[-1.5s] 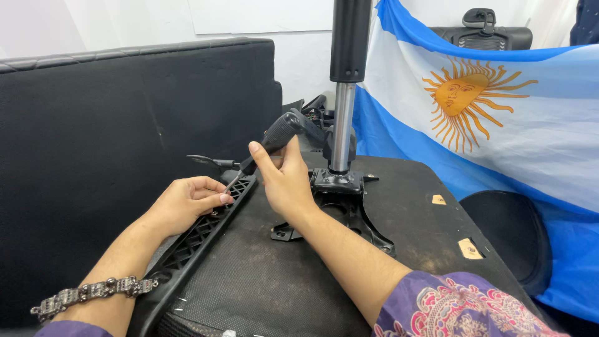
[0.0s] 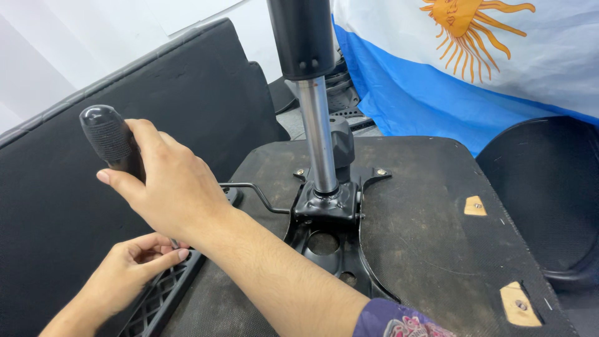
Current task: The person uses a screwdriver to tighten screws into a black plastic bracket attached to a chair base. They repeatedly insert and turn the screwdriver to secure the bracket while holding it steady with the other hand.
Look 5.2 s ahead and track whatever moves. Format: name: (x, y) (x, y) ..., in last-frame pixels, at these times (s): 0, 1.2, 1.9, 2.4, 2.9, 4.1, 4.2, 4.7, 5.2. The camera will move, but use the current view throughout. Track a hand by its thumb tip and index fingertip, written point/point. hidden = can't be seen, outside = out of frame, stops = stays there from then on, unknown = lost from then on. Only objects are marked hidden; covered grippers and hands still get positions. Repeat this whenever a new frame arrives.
black-handled screwdriver: (129, 168) (119, 203) (132, 205) (135, 201) (140, 201) (144, 209) (140, 212) (131, 217) (138, 213)
left hand: (183, 252)/(181, 252) (182, 268)/(175, 270) (179, 273)/(172, 275) (180, 273)/(171, 271) (179, 275)/(173, 265) (213, 299)/(175, 265) (213, 304)/(180, 270) (221, 312)/(185, 281) (219, 313)/(183, 283)
right hand: (97, 172)/(126, 130) (88, 195)/(65, 102) (81, 170)/(88, 118) (90, 164)/(104, 116) (86, 145)/(94, 109) (91, 155)/(113, 117) (91, 163)/(106, 118) (85, 177)/(82, 120) (79, 160)/(76, 106)

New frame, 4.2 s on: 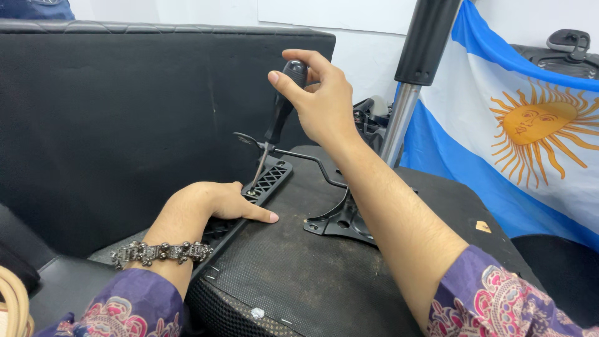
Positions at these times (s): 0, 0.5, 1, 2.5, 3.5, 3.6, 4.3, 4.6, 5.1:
black-handled screwdriver: (275, 127) (268, 128) (270, 129) (260, 131) (254, 130) (259, 128) (265, 129) (254, 126) (260, 126)
small metal screw: (252, 193) (252, 197) (253, 196) (253, 200) (252, 199) (251, 199) (250, 199) (249, 196) (266, 192)
left hand: (273, 220)/(240, 195) (276, 228)/(240, 205) (276, 227)/(239, 205) (274, 230)/(240, 206) (276, 228)/(246, 206) (275, 228)/(245, 206) (271, 230)/(238, 209) (269, 227)/(239, 204) (272, 224)/(236, 192)
right hand: (277, 82)/(287, 61) (264, 89)/(273, 56) (267, 78)/(272, 47) (250, 76)/(255, 49) (241, 89)/(254, 74) (249, 89)/(250, 64) (260, 84)/(279, 98) (237, 73)/(243, 85) (239, 67)/(247, 41)

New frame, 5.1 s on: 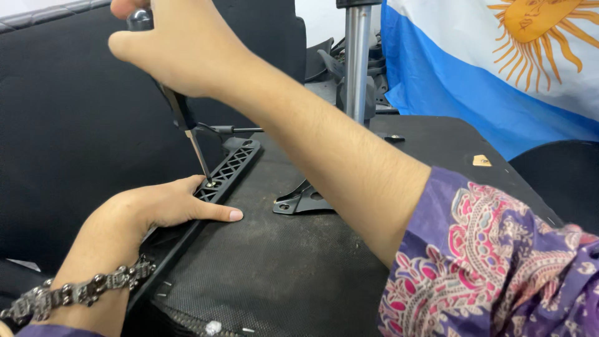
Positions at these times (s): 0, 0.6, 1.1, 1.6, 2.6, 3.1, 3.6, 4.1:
black-handled screwdriver: (179, 108) (178, 105) (175, 104) (186, 99) (203, 114) (181, 117) (177, 119) (174, 118)
left hand: (236, 216)/(199, 186) (228, 181)/(199, 172) (214, 182)/(210, 184) (209, 184)/(202, 184) (239, 195)/(189, 175) (240, 205)/(197, 193) (237, 206)/(207, 201) (230, 186)/(207, 193)
right hand: (114, 36)/outside (137, 43)/outside (150, 50)/(155, 18) (150, 38)/(154, 12) (177, 58)/(192, 35) (128, 55)/(159, 50) (116, 77)/(158, 62) (126, 75)/(182, 70)

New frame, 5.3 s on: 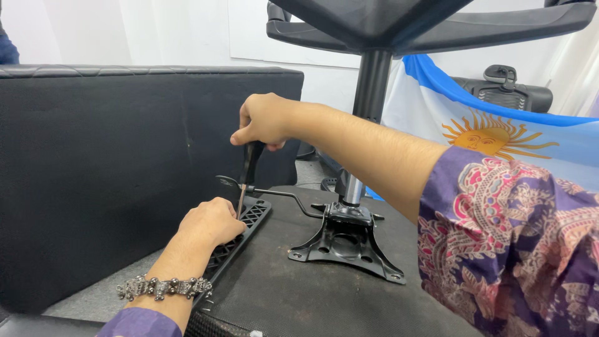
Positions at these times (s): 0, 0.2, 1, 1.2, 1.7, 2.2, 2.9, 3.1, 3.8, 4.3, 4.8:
black-handled screwdriver: (249, 166) (245, 163) (249, 168) (246, 167) (248, 165) (285, 150) (271, 199) stops
right hand: (234, 144)/(252, 140) (238, 149)/(230, 125) (235, 141)/(265, 142) (237, 153)/(236, 133) (238, 145)/(242, 131) (308, 128)/(310, 137) (303, 201)/(289, 200) stops

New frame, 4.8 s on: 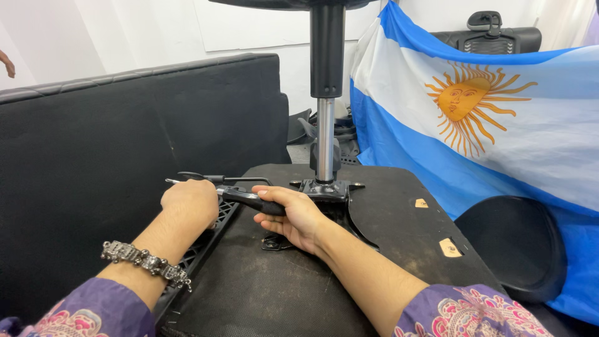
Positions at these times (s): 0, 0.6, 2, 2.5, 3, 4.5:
black-handled screwdriver: (232, 195) (232, 195) (262, 183) (224, 176) (220, 173) (182, 164)
left hand: (205, 218)/(202, 211) (201, 219)/(201, 218) (237, 250)/(205, 246) (234, 248)/(207, 244) (232, 243)/(204, 242) (234, 243)/(201, 245)
right hand: (264, 192)/(252, 191) (263, 192)/(253, 188) (276, 153)/(295, 142) (227, 138)/(249, 121) (218, 136)/(236, 118) (158, 130)/(165, 108)

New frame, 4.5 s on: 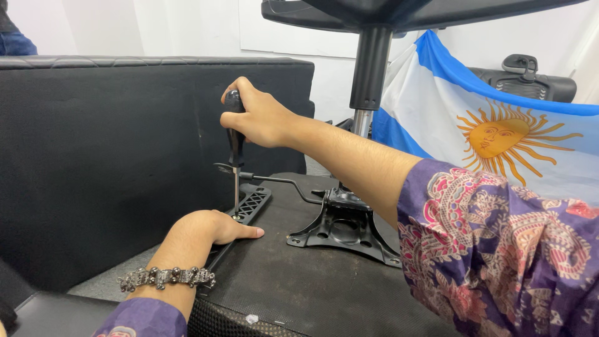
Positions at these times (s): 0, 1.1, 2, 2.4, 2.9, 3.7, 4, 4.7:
black-handled screwdriver: (236, 153) (242, 155) (253, 157) (271, 130) (266, 186) (267, 195) (272, 196) (271, 191)
left hand: (263, 235)/(228, 232) (258, 222)/(229, 229) (244, 212)/(227, 220) (235, 216)/(229, 211) (233, 214)/(229, 212) (231, 204)/(231, 205) (249, 206)/(244, 206) (256, 229)/(232, 225)
right hand: (222, 119)/(228, 99) (224, 118)/(230, 116) (247, 137)/(251, 128) (300, 133)/(293, 141) (292, 188)/(276, 184) (293, 193)/(277, 193) (296, 192)/(280, 191) (299, 190)/(283, 187)

